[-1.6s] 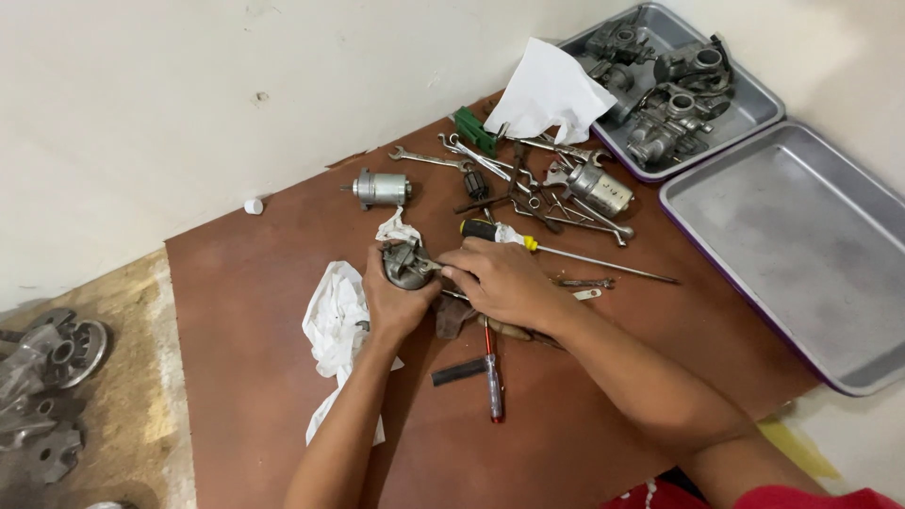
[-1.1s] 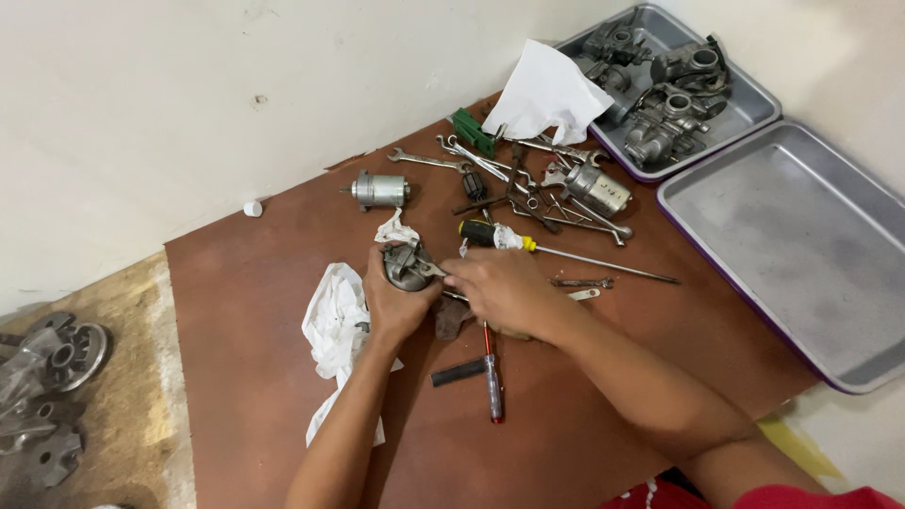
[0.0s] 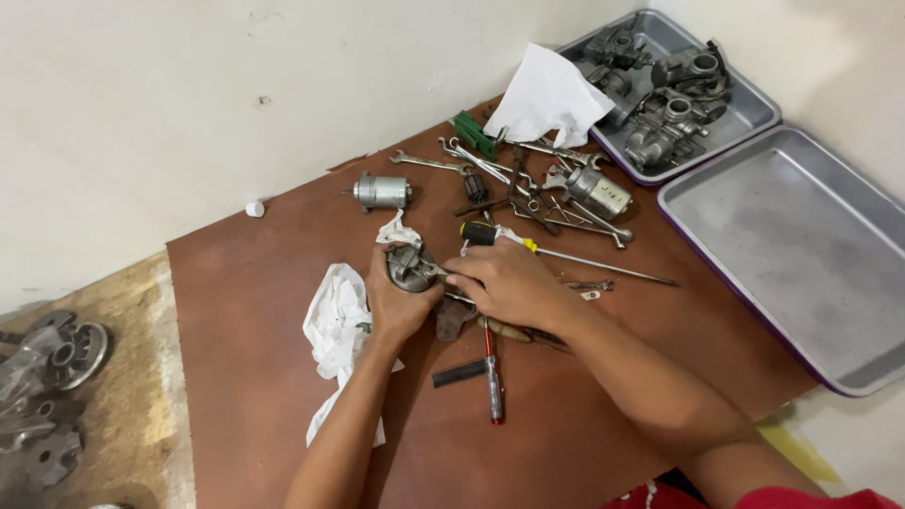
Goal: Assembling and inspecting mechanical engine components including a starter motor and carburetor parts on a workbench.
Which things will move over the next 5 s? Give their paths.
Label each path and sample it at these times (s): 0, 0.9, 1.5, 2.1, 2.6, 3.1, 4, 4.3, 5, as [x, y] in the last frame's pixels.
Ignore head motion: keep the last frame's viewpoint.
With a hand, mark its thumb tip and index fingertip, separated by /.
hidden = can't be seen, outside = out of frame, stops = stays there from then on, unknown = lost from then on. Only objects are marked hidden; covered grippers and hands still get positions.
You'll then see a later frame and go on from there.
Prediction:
small open-end wrench: [441, 271] [450, 270] [449, 276] [449, 273] [459, 270] [453, 283] [460, 271] [469, 263] [467, 276]
right hand: [453, 280]/[444, 271] [459, 270]/[448, 265] [460, 286]/[455, 277] [462, 273]/[454, 265] [468, 277]/[462, 268] [463, 297]/[464, 294] [463, 280]/[465, 264] [461, 278]/[470, 255] [455, 283]/[452, 271]

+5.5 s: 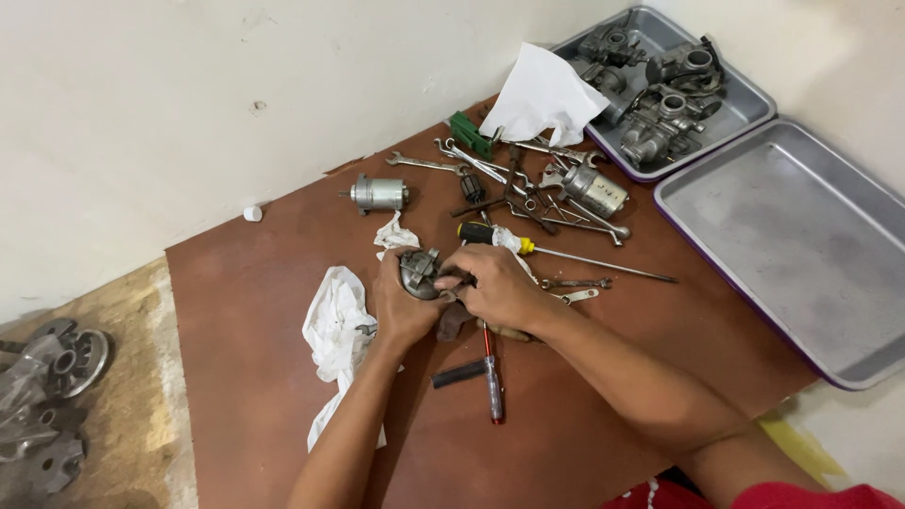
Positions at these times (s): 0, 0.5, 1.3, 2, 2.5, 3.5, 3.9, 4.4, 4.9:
small open-end wrench: [462, 283] [459, 296] [441, 275] [444, 284] [447, 272] [444, 280] [451, 272] stops
right hand: [451, 283]/[443, 273] [440, 285]/[444, 280] [458, 287]/[456, 283] [455, 298]/[455, 291] [454, 269]/[444, 263] [455, 292]/[448, 281] [453, 269]/[445, 262] [458, 274]/[452, 268] [458, 278]/[453, 271]

